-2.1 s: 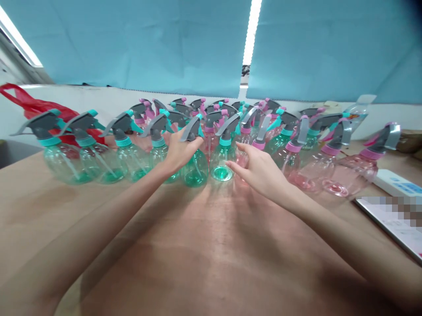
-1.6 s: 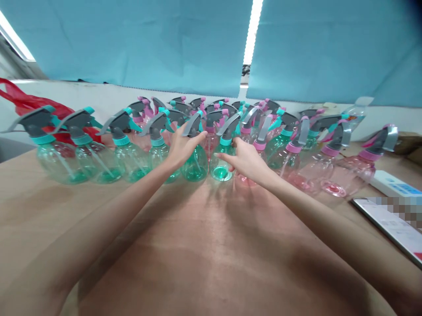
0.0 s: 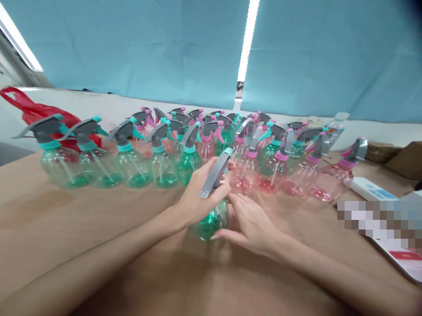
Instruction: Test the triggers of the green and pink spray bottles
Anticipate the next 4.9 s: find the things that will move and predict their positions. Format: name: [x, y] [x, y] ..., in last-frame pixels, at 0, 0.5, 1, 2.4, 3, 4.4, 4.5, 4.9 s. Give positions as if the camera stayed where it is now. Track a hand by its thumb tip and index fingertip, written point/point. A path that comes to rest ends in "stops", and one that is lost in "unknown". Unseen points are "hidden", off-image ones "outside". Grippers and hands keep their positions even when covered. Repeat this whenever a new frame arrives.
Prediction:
green spray bottle: [211, 205] [206, 197] [206, 199] [206, 196] [207, 195] hidden hidden [206, 198]
left hand: [227, 186]/[234, 172] [216, 181]/[228, 166] [212, 183]/[219, 180] [217, 178]/[223, 169] [219, 177]/[214, 175] unknown
right hand: [213, 235]/[216, 196] [230, 244]/[225, 206] [230, 239]/[225, 206] [231, 233]/[225, 206] stops

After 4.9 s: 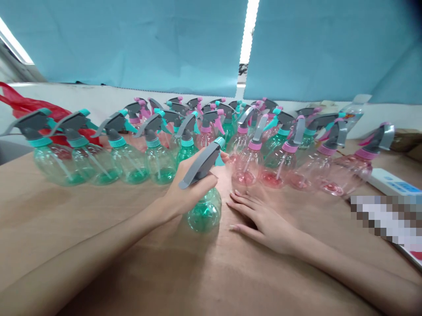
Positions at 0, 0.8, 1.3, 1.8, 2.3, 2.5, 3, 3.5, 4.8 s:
left hand: [215, 177]/[227, 158] [216, 175]/[227, 158] [214, 178]/[227, 158] [216, 180]/[228, 158] [219, 179]/[230, 159] [215, 180]/[224, 167] [216, 179]/[222, 171] [220, 176]/[227, 157] [221, 174]/[226, 158]

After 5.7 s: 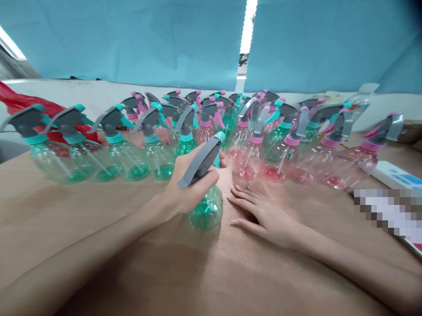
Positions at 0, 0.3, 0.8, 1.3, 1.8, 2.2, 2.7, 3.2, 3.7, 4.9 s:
green spray bottle: [205, 193] [204, 194] [206, 192] [206, 192] [206, 192] [206, 192] [206, 194] [208, 192] [207, 193] [217, 162]

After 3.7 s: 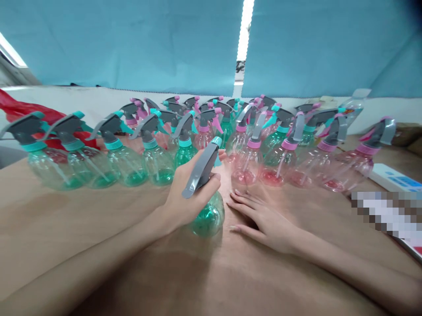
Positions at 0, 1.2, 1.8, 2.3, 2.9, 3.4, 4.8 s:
green spray bottle: [206, 199] [216, 167] [215, 159] [215, 157] [216, 151] stops
pink spray bottle: [249, 161] [249, 161] [249, 161] [249, 161] [249, 161] [246, 160] [229, 197]
left hand: [218, 175]/[223, 160] [194, 214]/[202, 196] [194, 215]/[203, 201] [195, 214]/[202, 202] [194, 211]/[200, 201] [193, 208]/[198, 199] [240, 178]/[249, 164]
right hand: [233, 231]/[226, 203] [208, 173]/[218, 160] [207, 162]/[220, 152] [206, 159]/[218, 149] [262, 168]/[263, 166] [243, 156]/[260, 138] [234, 231]/[234, 187]

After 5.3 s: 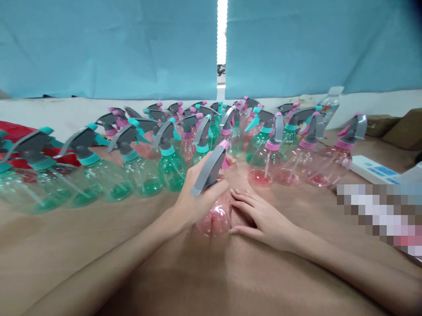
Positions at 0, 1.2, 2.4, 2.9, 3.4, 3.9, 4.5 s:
left hand: [222, 185]/[235, 165] [222, 184]/[235, 166] [222, 182]/[234, 164] [221, 184]/[234, 163] [222, 184]/[236, 162] [224, 182]/[234, 158] [223, 185]/[227, 180]
right hand: [230, 233]/[228, 203] [232, 230]/[228, 204] [234, 221]/[229, 203] stops

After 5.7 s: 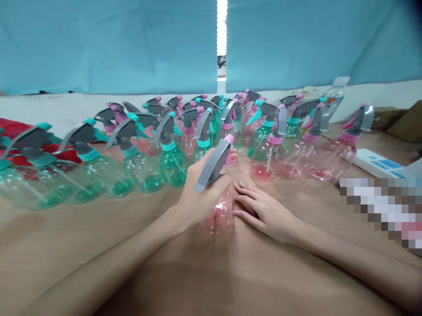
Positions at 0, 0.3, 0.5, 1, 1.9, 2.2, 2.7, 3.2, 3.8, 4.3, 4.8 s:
left hand: [225, 178]/[228, 168] [225, 177]/[234, 161] [224, 177]/[234, 162] [226, 175]/[224, 171] [230, 173]/[224, 171] [226, 175]/[229, 168] [227, 175]/[231, 173] [224, 175]/[232, 162] [224, 174]/[229, 160] [225, 173]/[230, 159] [227, 172]/[231, 158]

